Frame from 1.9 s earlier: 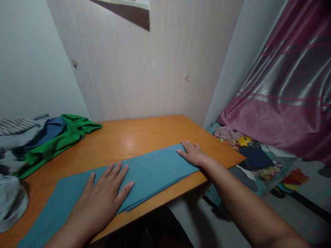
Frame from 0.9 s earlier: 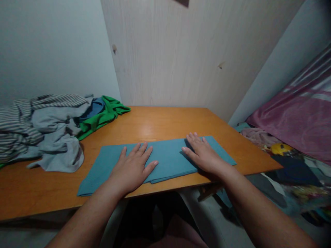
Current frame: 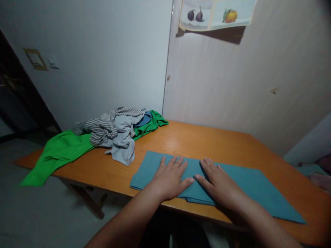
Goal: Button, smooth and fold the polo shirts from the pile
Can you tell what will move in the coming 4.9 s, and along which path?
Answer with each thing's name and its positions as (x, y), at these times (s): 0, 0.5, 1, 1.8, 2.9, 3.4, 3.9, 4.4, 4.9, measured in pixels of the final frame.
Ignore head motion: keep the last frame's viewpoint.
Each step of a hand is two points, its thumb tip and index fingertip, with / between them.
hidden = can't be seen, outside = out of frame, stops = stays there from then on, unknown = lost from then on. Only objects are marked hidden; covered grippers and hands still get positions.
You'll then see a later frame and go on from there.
teal polo shirt: (195, 179) (195, 179) (195, 179) (195, 179) (219, 182) (222, 182) (225, 183) (235, 185) (232, 184)
left hand: (194, 179)/(188, 164) (186, 173)/(183, 159) (178, 172)/(169, 157) (168, 166)/(159, 152) (147, 167)/(139, 167) (155, 160)/(148, 162) (155, 158)/(152, 157) (186, 155)/(183, 146) (200, 166)/(196, 160)
right hand: (195, 176)/(199, 161) (187, 177)/(189, 164) (186, 177)/(189, 163) (186, 175)/(189, 162) (185, 173)/(188, 161) (185, 173)/(188, 161) (186, 173)/(188, 161) (186, 173)/(188, 161) (201, 166)/(197, 153)

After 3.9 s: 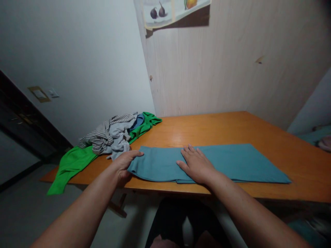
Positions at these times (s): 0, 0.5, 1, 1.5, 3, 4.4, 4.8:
teal polo shirt: (208, 163) (218, 161) (224, 161) (225, 161) (217, 160) (219, 158) (206, 162)
left hand: (146, 154)/(145, 154) (171, 145)/(169, 139) (188, 152)/(184, 148) (191, 152)/(185, 148) (171, 143)/(167, 150) (196, 169)/(192, 152) (196, 170)/(193, 152)
right hand: (178, 162)/(181, 151) (178, 162)/(181, 151) (191, 153)/(188, 142) (192, 151)/(189, 140) (187, 160)/(183, 156) (193, 151)/(191, 145) (200, 155)/(204, 146)

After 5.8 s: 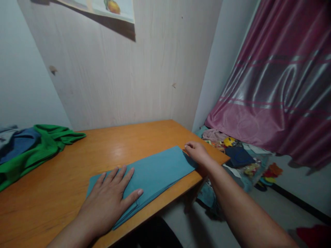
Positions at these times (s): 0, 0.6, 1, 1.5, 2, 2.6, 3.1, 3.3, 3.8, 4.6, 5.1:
teal polo shirt: (150, 179) (150, 178) (150, 179) (139, 185) (136, 187) (136, 187) (136, 188) (137, 187) (137, 189) (140, 185) (134, 188)
right hand: (184, 148)/(183, 150) (184, 160)/(188, 159) (177, 152)/(182, 149) (150, 176)/(148, 175) (141, 180)/(142, 181) (139, 174)/(138, 164) (135, 180)/(137, 165) (137, 181)/(138, 165) (138, 194)/(138, 172) (144, 173)/(149, 158) (133, 180)/(135, 165)

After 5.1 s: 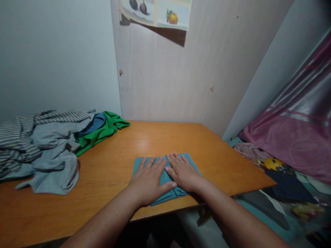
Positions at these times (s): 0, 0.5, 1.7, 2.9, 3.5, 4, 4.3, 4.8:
teal polo shirt: (166, 176) (170, 177) (155, 173) (165, 174) (166, 174) (167, 171) (168, 171) (170, 172)
left hand: (176, 185)/(168, 162) (167, 185)/(163, 174) (180, 224)/(177, 194) outside/(193, 215) (149, 167)/(150, 161) (159, 158)/(162, 159) (158, 157)/(162, 158) (157, 148)/(162, 146)

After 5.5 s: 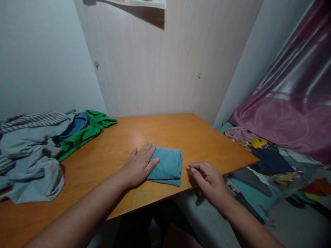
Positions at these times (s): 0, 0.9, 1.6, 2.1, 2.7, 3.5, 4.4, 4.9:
left hand: (158, 160)/(155, 147) (162, 165)/(168, 155) (161, 169)/(168, 153) (162, 174)/(174, 161) (166, 183)/(177, 169) (160, 163)/(158, 148) (161, 167)/(159, 149) (163, 167)/(159, 150)
right hand: (193, 169)/(188, 170) (188, 163)/(186, 156) (182, 158)/(187, 165) (182, 158)/(188, 160) (183, 152)/(181, 149) (181, 156)/(176, 155) (185, 158)/(180, 157) (177, 187)/(180, 190)

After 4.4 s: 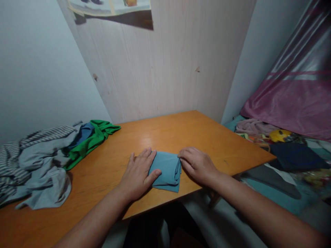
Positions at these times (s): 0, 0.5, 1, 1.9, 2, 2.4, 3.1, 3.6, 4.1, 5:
teal polo shirt: (163, 170) (164, 170) (163, 171) (163, 172) (164, 172) (163, 171) (158, 172) (163, 171) (164, 171) (164, 180)
right hand: (183, 161)/(178, 160) (173, 193)/(177, 196) (175, 187)/(178, 190) (177, 179)/(180, 187) (172, 165)/(169, 162) (166, 171)/(170, 157) (175, 168)/(175, 153) (187, 162)/(182, 153) (184, 201)/(172, 187) (187, 202)/(180, 177)

